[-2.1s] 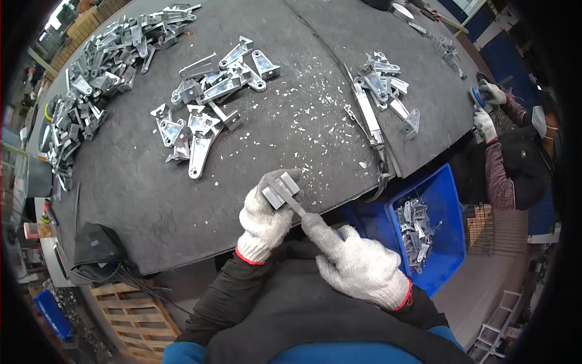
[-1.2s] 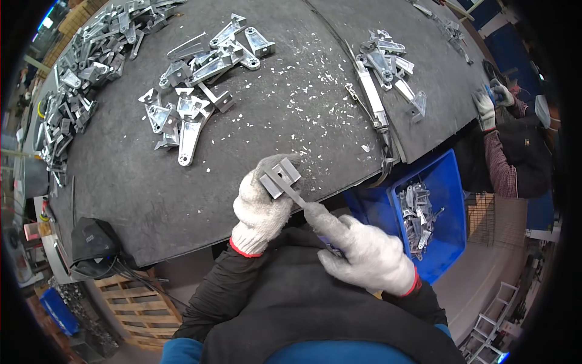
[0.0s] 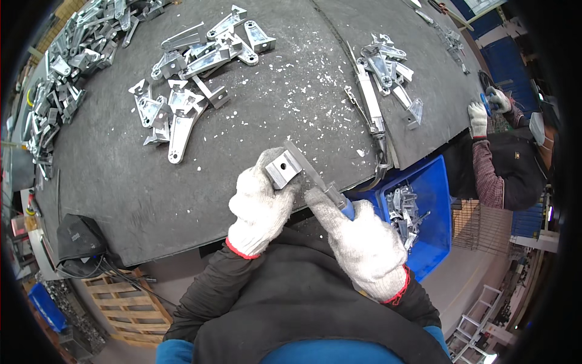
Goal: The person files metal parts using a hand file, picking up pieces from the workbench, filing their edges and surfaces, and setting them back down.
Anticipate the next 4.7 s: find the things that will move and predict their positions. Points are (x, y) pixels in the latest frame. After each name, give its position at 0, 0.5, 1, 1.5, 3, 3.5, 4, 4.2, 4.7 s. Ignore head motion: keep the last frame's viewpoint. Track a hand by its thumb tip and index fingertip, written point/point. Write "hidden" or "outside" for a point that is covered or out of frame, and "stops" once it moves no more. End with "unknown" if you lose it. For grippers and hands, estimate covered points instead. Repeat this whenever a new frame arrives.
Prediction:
hand file with blue handle: (322, 186) (319, 189) (307, 218) (315, 213) (307, 220) (304, 217) (306, 216) (305, 214) (302, 218)
silver metal bracket: (284, 168) (269, 177) (262, 179) (262, 180) (281, 195) (278, 193) stops
left hand: (297, 180)/(287, 152) (290, 189)/(275, 157) (286, 183)/(277, 158) (290, 184)/(274, 149) (290, 190)/(295, 174) (285, 189)/(288, 170) (289, 191)/(293, 172) (289, 191)/(291, 170) (286, 191)/(289, 169)
right hand: (341, 232)/(314, 197) (332, 235)/(321, 196) (322, 260)/(311, 224) (326, 258)/(317, 217) (321, 271)/(314, 225) (320, 269)/(311, 224) (322, 268)/(311, 224) (323, 265)/(312, 221) (327, 264)/(308, 225)

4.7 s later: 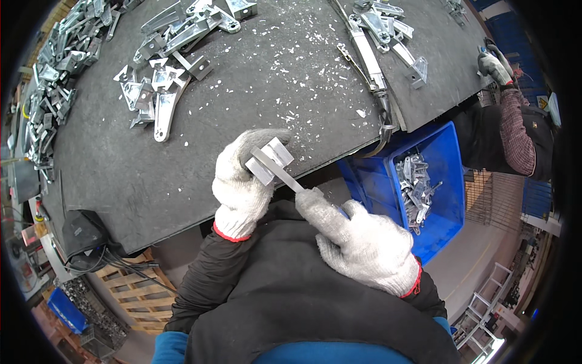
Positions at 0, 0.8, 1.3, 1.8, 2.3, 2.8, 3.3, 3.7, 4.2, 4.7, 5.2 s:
hand file with blue handle: (299, 189) (297, 201) (322, 171) (323, 166) (324, 156) (343, 130) (320, 139) (315, 134) (326, 137) (282, 187) (280, 187)
silver metal bracket: (270, 161) (270, 164) (285, 149) (292, 145) (292, 144) (289, 134) (382, 19) (393, 20) stops
silver metal bracket: (195, 66) (195, 66) (195, 66) (195, 66) (195, 66) (195, 66) (195, 66) (197, 69) (231, 147) (252, 159) (249, 157)
left hand: (278, 159)/(280, 135) (275, 159)/(279, 136) (274, 148)/(286, 124) (281, 148)/(282, 125) (276, 149)/(283, 125) (279, 141)/(284, 117) (399, 13)/outside (194, 87)/(196, 60) (264, 152)/(239, 129) (277, 165)/(268, 139) (275, 163)/(263, 137)
right hand: (330, 240)/(305, 197) (328, 258)/(305, 193) (347, 215)/(319, 178) (348, 211)/(318, 173) (349, 208)/(324, 167) (348, 192)/(348, 135) (322, 196)/(324, 138) (325, 193)/(323, 136) (327, 202)/(334, 136) (316, 238)/(286, 198) (314, 239)/(288, 182)

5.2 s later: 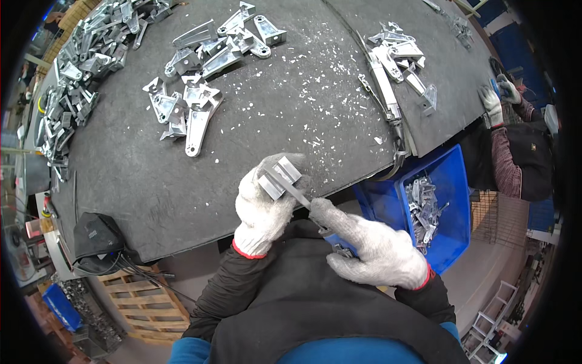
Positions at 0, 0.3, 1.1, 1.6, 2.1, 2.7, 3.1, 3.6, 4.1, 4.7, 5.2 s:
hand file with blue handle: (308, 206) (310, 210) (330, 180) (328, 178) (324, 215) (338, 209) (337, 223) (332, 222) (323, 215) stops
silver metal bracket: (280, 177) (283, 178) (289, 171) (293, 165) (279, 173) (279, 191) (296, 193) stops
left hand: (301, 184)/(292, 160) (307, 184)/(295, 157) (311, 178)/(295, 156) (314, 175)/(297, 150) (305, 177)/(294, 154) (294, 189)/(284, 157) (299, 195)/(303, 167) (299, 187)/(305, 167) (298, 191)/(306, 169) (297, 190)/(305, 165) (299, 184)/(303, 164)
right hand: (335, 254)/(316, 201) (336, 266)/(317, 201) (349, 232)/(327, 190) (361, 223)/(326, 189) (345, 254)/(324, 225) (350, 259)/(342, 214) (352, 270)/(342, 224) (349, 270)/(339, 220) (344, 266)/(331, 218) (344, 264)/(331, 216) (345, 265)/(324, 221)

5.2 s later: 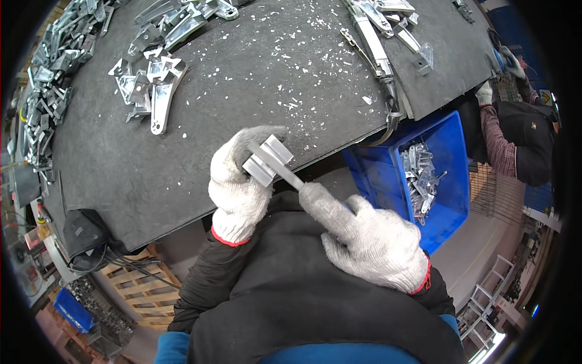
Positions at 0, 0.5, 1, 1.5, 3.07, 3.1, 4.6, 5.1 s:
hand file with blue handle: (300, 186) (292, 206) (311, 181) (318, 167) (292, 196) (289, 201) (337, 133) (334, 125)
silver metal bracket: (268, 160) (259, 168) (265, 164) (279, 150) (260, 168) (260, 169) outside (393, 18)
silver metal bracket: (163, 96) (163, 96) (163, 96) (163, 96) (163, 96) (163, 96) (163, 96) (164, 79)
left hand: (273, 154)/(276, 131) (266, 165)/(269, 137) (265, 160)/(270, 134) (272, 142)/(281, 123) (267, 167)/(260, 135) (265, 170)/(259, 135) (396, 2)/outside (185, 100)/(162, 89)
right hand: (332, 243)/(305, 194) (329, 265)/(300, 198) (334, 253)/(317, 192) (349, 214)/(315, 181) (332, 251)/(307, 199) (331, 251)/(307, 199) (334, 185)/(334, 122) (346, 184)/(339, 123)

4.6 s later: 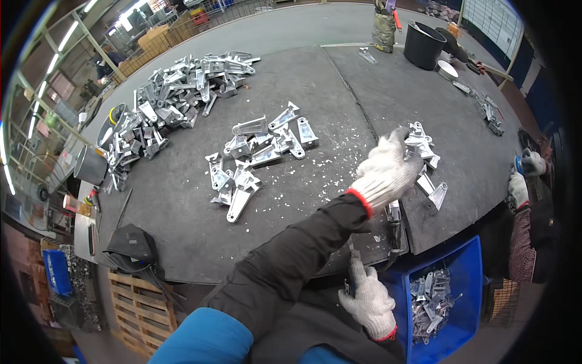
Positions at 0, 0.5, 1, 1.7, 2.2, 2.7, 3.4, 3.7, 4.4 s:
hand file with blue handle: (355, 257) (355, 251) (347, 255) (338, 272) (317, 279) (318, 272) (319, 275) (319, 274) (352, 254)
silver metal bracket: (408, 153) (416, 170) stops
silver metal bracket: (241, 196) (251, 182) (289, 228) (303, 249) (301, 252) (301, 252) (301, 252) (304, 251) (305, 247)
left hand: (415, 160)/(397, 132) (260, 201)/(247, 187) (291, 237)/(280, 207) (318, 262)/(319, 236) (320, 259)/(316, 241) (318, 258)/(315, 241) (316, 260)/(311, 241) (319, 257)/(316, 243) (319, 259)/(317, 233)
right hand: (342, 293)/(355, 249) (351, 294)/(358, 250) (331, 301)/(356, 252) (332, 312)/(345, 267) (322, 317)/(320, 281) (333, 308)/(320, 274) (324, 318)/(326, 277) (323, 315)/(325, 277) (351, 295)/(351, 259)

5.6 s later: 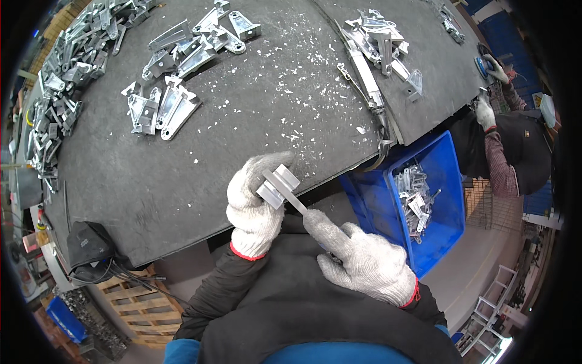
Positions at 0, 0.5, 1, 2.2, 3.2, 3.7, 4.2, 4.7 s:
hand file with blue handle: (305, 212) (308, 208) (308, 207) (299, 221) (329, 189) (323, 170) (322, 175) (333, 175)
silver metal bracket: (278, 187) (281, 184) (280, 183) (272, 186) (290, 173) (282, 167) (280, 163) (306, 160)
left hand: (283, 181)/(283, 158) (284, 181)/(286, 155) (284, 182)/(285, 154) (280, 181)/(278, 159) (273, 173)/(288, 150) (274, 172)/(280, 148) (270, 172)/(276, 146) (284, 163)/(288, 141)
right hand: (323, 263)/(308, 214) (328, 259)/(315, 210) (330, 259)/(315, 212) (333, 270)/(308, 214) (357, 233)/(326, 201) (349, 216)/(326, 178) (349, 221)/(328, 183) (350, 230)/(340, 177)

